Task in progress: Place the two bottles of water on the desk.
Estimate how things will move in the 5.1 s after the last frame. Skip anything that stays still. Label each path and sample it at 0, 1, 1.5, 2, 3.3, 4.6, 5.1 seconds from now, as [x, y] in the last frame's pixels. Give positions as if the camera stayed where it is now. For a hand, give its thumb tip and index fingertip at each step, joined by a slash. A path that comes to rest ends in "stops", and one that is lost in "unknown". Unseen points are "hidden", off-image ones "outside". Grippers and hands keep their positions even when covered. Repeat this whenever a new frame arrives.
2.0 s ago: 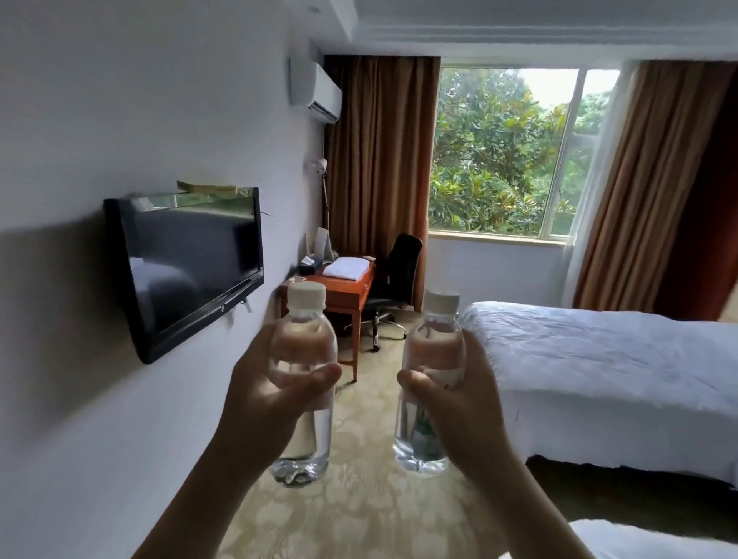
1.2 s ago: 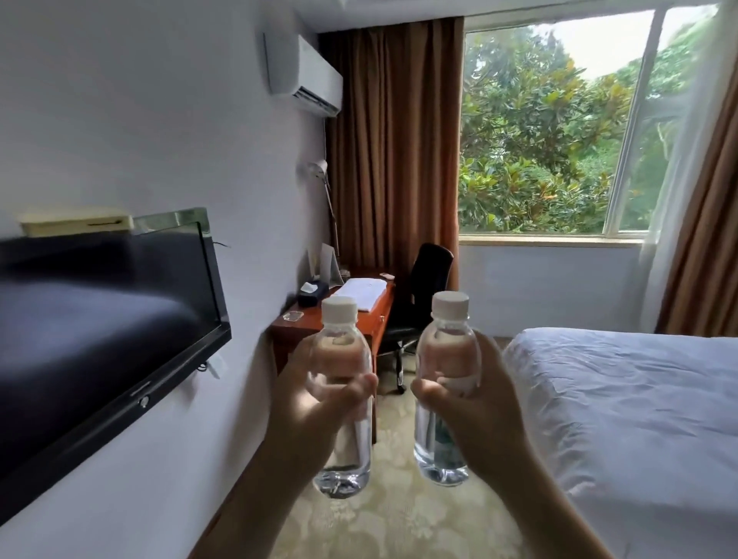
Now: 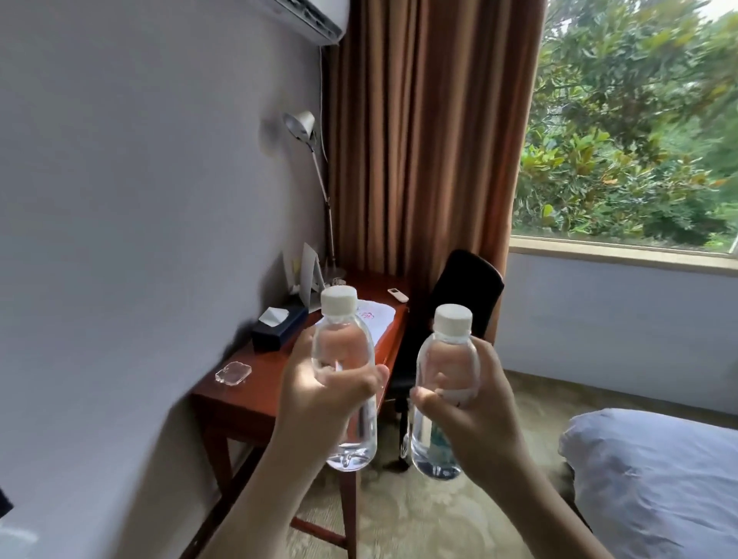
clear water bottle with white cap: [345, 380] [302, 298] [289, 338] [279, 375] [245, 378] [246, 371] hidden
clear water bottle with white cap: [445, 393] [335, 228] [309, 268] [295, 292] [267, 321] stops
left hand: [383, 375]/[364, 344] [320, 290]/[300, 288] [302, 333]/[281, 328] [292, 374]/[275, 369] [262, 381]/[243, 375] [269, 379]/[239, 384] [207, 339]/[192, 340]
right hand: [415, 398]/[437, 348] [324, 295]/[324, 272] [298, 340]/[296, 325] [293, 366]/[290, 350] [266, 377]/[269, 370] [265, 379]/[264, 363] [239, 312]/[231, 311]

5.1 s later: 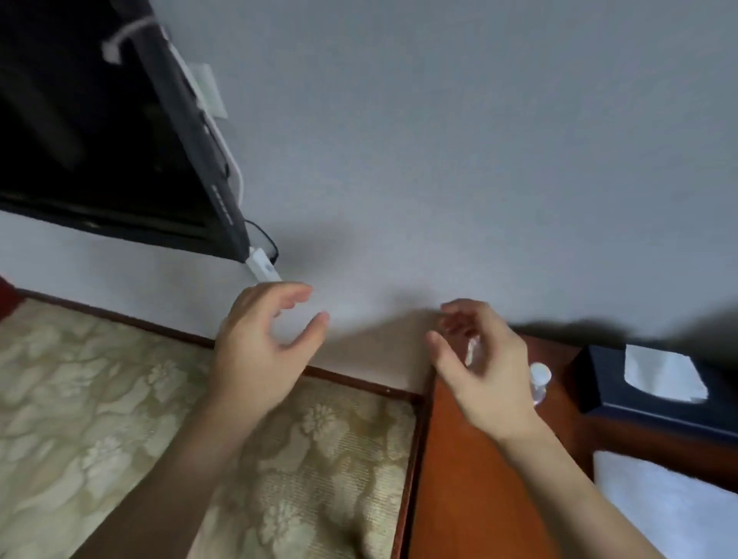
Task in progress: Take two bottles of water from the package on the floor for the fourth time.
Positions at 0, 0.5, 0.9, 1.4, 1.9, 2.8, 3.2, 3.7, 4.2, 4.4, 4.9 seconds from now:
right hand: [435, 335]/[441, 314] outside unknown

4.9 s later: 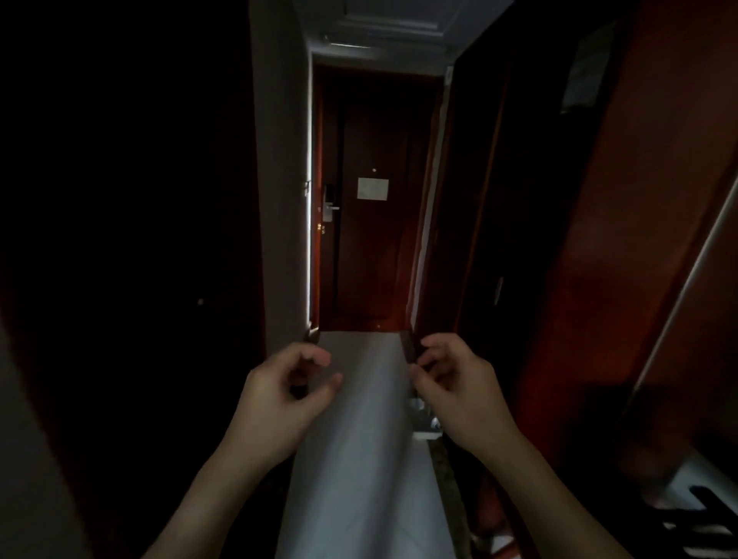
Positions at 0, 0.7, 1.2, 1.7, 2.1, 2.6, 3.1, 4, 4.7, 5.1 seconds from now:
clear water bottle with white cap: hidden [421, 398] [421, 398] [421, 398] [421, 398] [421, 398] [421, 398] [431, 345] [437, 232] [436, 217]
clear water bottle with white cap: hidden [436, 421] [436, 421] [436, 421] [436, 421] [436, 421] [436, 421] [444, 361] [452, 234] [451, 222]
left hand: [342, 381]/[333, 365] [401, 261]/[399, 258] [406, 241]/[404, 239] [415, 253]/[416, 250] [424, 274]/[424, 275] [423, 331]/[425, 330] [417, 397]/[423, 390] [430, 346]/[433, 343] [439, 233]/[442, 227] [438, 216]/[442, 211]
right hand: [406, 369]/[416, 348] [427, 266]/[432, 260] [423, 245]/[427, 240] [434, 254]/[437, 247] [439, 286]/[444, 283] [434, 345]/[439, 341] [428, 409]/[443, 411] [438, 361]/[444, 358] [450, 234]/[455, 230] [449, 220]/[456, 217]

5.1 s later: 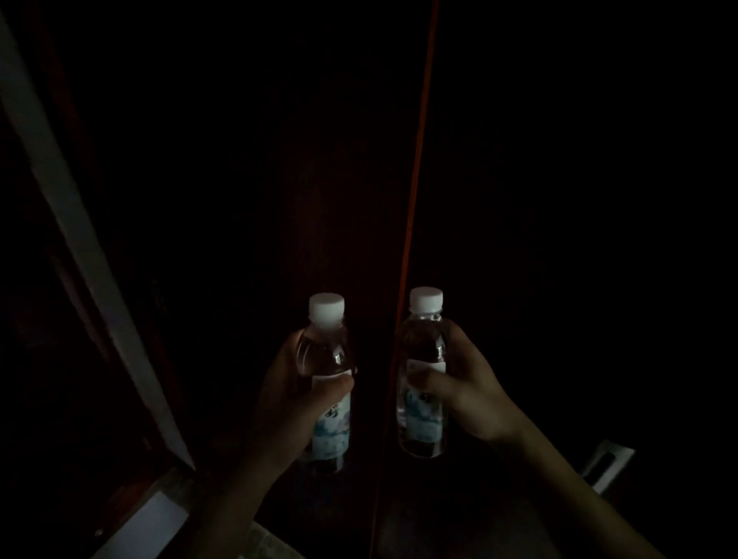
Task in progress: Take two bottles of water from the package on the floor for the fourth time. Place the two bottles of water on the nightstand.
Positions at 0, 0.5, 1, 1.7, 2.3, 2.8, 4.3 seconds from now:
clear water bottle with white cap: [326, 383] [615, 462] hidden hidden hidden hidden hidden
clear water bottle with white cap: [423, 372] outside hidden hidden hidden hidden hidden
left hand: [351, 383]/[341, 337] [681, 494]/[676, 422] unknown
right hand: [410, 372]/[410, 329] outside unknown

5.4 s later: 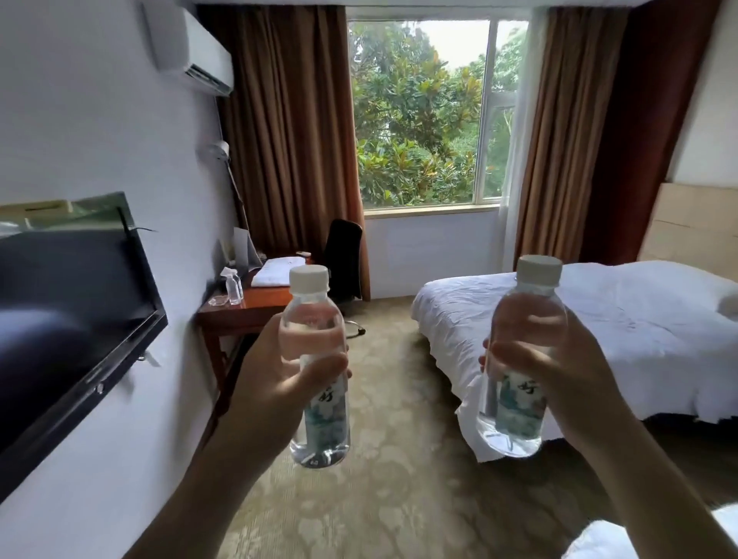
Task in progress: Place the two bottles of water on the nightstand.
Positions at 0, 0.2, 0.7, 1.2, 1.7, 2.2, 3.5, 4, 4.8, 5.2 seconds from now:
clear water bottle with white cap: [315, 369] [340, 301] [449, 238] [588, 227] [648, 214] [712, 203] outside outside outside outside
clear water bottle with white cap: [522, 358] [481, 296] [536, 244] [686, 248] [723, 232] outside outside outside outside outside
left hand: [344, 360]/[333, 316] [365, 298]/[353, 273] [460, 234]/[463, 226] [597, 224]/[604, 216] [656, 212]/[665, 204] [715, 199]/[730, 193] outside outside outside outside
right hand: [491, 352]/[500, 312] [457, 288]/[465, 263] [521, 234]/[531, 227] [670, 239]/[692, 236] [708, 225]/[731, 223] outside outside outside outside outside

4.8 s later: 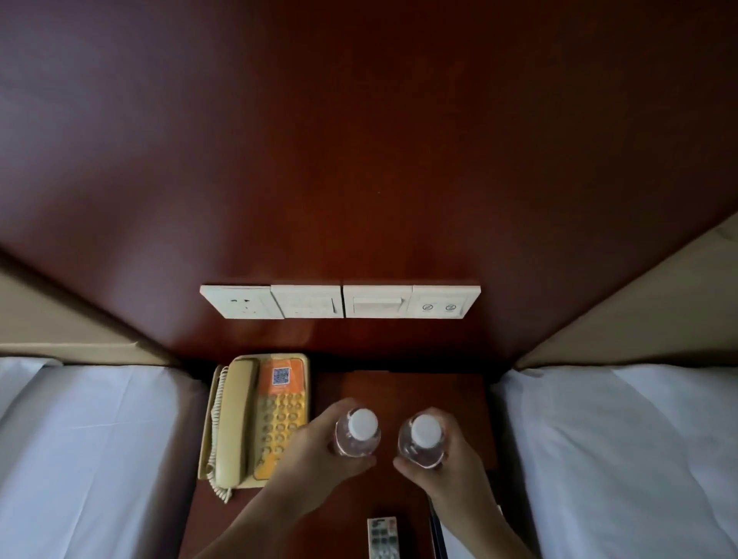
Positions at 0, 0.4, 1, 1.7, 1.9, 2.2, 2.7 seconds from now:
clear water bottle with white cap: [359, 433] [363, 420] [369, 386] [368, 367] stops
clear water bottle with white cap: [423, 440] [408, 429] [409, 391] [407, 369] [407, 369] [407, 368] [405, 374]
left hand: [376, 467]/[363, 408] [373, 451]/[369, 404] [371, 420]/[368, 379] [376, 404]/[370, 368] [376, 405]/[371, 369] [378, 406]/[370, 370] [378, 409]/[350, 365]
right hand: [393, 471]/[412, 426] [387, 456]/[400, 413] [386, 416]/[395, 387] [385, 400]/[398, 367] [384, 399]/[401, 366] [386, 400]/[402, 367] [393, 412]/[430, 357]

